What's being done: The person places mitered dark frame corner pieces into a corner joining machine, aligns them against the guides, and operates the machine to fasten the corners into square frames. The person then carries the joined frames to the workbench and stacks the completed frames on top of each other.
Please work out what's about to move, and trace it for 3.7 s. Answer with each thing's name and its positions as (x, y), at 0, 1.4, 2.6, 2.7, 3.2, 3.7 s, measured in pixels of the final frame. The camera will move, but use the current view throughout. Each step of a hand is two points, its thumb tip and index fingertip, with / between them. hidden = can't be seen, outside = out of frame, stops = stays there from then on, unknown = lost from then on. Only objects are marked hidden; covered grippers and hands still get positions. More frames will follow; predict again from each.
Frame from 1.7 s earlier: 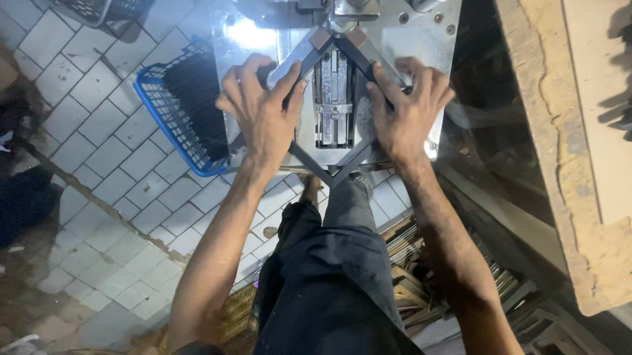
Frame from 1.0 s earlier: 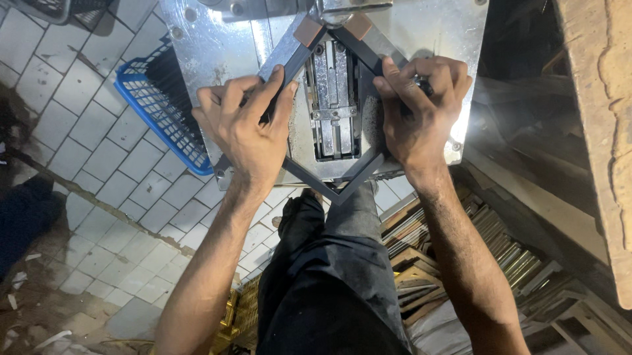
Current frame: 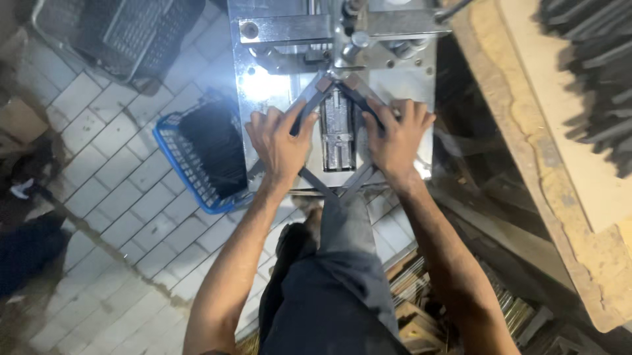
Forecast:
dark square frame: (338, 140) (339, 136) (329, 123) (328, 128) (349, 227) outside
left hand: (319, 113)/(305, 96) (313, 124)/(303, 110) (316, 121)/(303, 115) (314, 113)/(303, 106) (300, 199)/(304, 198) (510, 206)/(516, 195)
right hand: (368, 115)/(371, 96) (372, 128)/(373, 114) (371, 124)/(368, 108) (368, 120)/(369, 103) (376, 208)/(389, 189) outside

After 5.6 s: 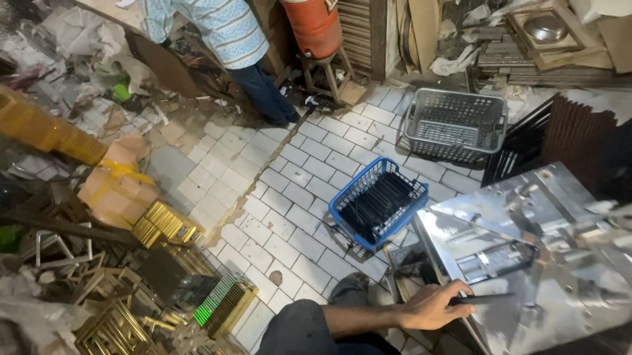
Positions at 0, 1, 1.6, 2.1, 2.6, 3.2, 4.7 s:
dark mitered frame strip: (484, 299) (476, 252) (494, 248) stops
dark mitered frame strip: hidden (507, 314) (520, 305) (516, 310) (517, 306) (525, 302) (530, 303)
left hand: (472, 307)/(469, 292) (461, 255)/(465, 247) (475, 258)/(492, 251) (473, 259)/(486, 254) (473, 257)/(488, 252) (487, 256)/(496, 243) outside
right hand: (469, 326)/(467, 318) (494, 336)/(512, 331) (508, 323)/(521, 307) (507, 333)/(516, 317) (506, 325)/(518, 310) (517, 303)/(537, 296) outside

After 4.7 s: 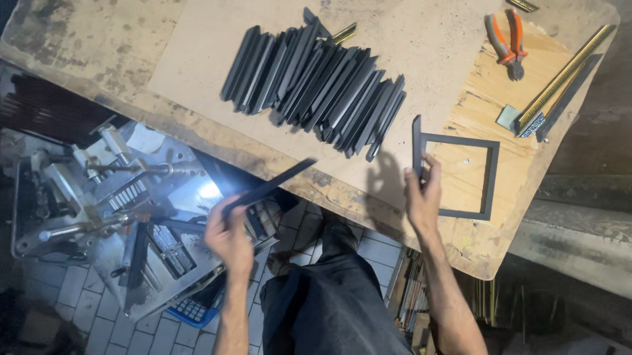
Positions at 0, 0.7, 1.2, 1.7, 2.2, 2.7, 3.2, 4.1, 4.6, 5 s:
dark mitered frame strip: (136, 264) (136, 264) (162, 275) (162, 273) (162, 273) (162, 273) (162, 273) hidden hidden hidden
dark mitered frame strip: (186, 227) (186, 227) (205, 240) (205, 251) (205, 251) (205, 251) (205, 251) hidden hidden hidden
dark mitered frame strip: (272, 184) (263, 342) (185, 317) (168, 247) (161, 239) (161, 237) (166, 241) hidden hidden hidden
dark mitered frame strip: (417, 150) (194, 233) (214, 237) (213, 218) (203, 207) (205, 207) (211, 214) hidden hidden hidden
left hand: (241, 205)/(238, 197) (269, 352)/(257, 341) (187, 332)/(176, 325) (165, 267)/(162, 256) (170, 249)/(157, 240) (169, 247)/(158, 239) (171, 250)/(163, 242) (160, 270)/(151, 269) (164, 250)/(151, 245) (166, 252)/(153, 245)
right hand: (408, 170)/(417, 158) (217, 235)/(194, 223) (232, 238)/(217, 231) (238, 227)/(222, 219) (225, 216)/(205, 210) (224, 212)/(206, 209) (221, 218)/(208, 212) (230, 219)/(217, 212) stops

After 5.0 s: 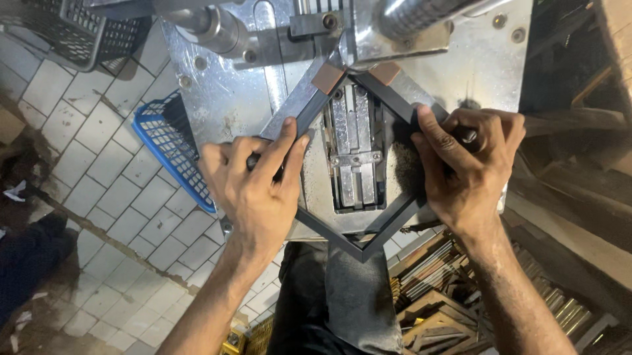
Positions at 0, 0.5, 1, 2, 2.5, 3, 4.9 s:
dark square frame: (354, 165) (354, 166) (354, 162) (355, 151) (356, 151) (353, 160) (348, 139)
left hand: (304, 146)/(294, 125) (305, 144)/(296, 125) (305, 141)/(295, 124) (305, 127)/(291, 112) (306, 123)/(291, 110) (305, 128)/(288, 111) (310, 94)/(293, 77)
right hand: (419, 140)/(423, 114) (410, 136)/(414, 107) (412, 138)/(422, 110) (432, 129)/(431, 105) (410, 112)/(419, 93) (407, 117)/(411, 97) unknown

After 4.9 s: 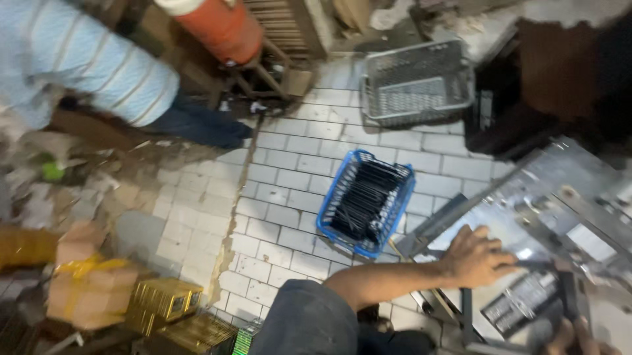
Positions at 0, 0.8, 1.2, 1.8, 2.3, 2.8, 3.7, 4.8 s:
dark square frame: (518, 311) (513, 327) (481, 322) outside (513, 323) (509, 328) (497, 324) outside
left hand: (527, 274)/(523, 259) (513, 289)/(509, 277) (431, 332)/(425, 294) (519, 311)/(528, 298) (493, 287)/(510, 282) (498, 292)/(506, 279) (492, 288)/(495, 277) outside

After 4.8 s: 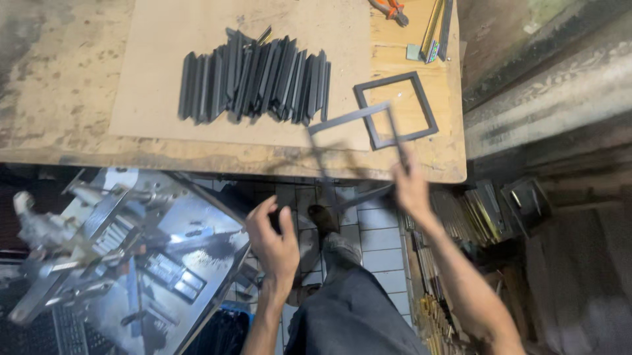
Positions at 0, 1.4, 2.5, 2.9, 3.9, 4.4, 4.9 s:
dark square frame: (357, 158) (392, 122) stops
dark mitered frame strip: hidden (247, 252) (154, 285) (143, 283) (144, 283) (148, 290) (149, 283)
dark mitered frame strip: (326, 92) (312, 110) (196, 241) (191, 235) (195, 237) (201, 241) (178, 242)
left hand: (288, 209)/(277, 199) (218, 263)/(205, 259) (173, 301)/(158, 293) (168, 293)/(157, 286) (173, 293)/(156, 287) (171, 291)/(155, 286) (159, 286)/(145, 283)
right hand: (390, 163)/(398, 143) (302, 118)/(308, 108) (226, 238)/(205, 237) (225, 231)/(203, 233) (223, 233)/(199, 235) (223, 238)/(196, 238) (190, 247)/(168, 241)

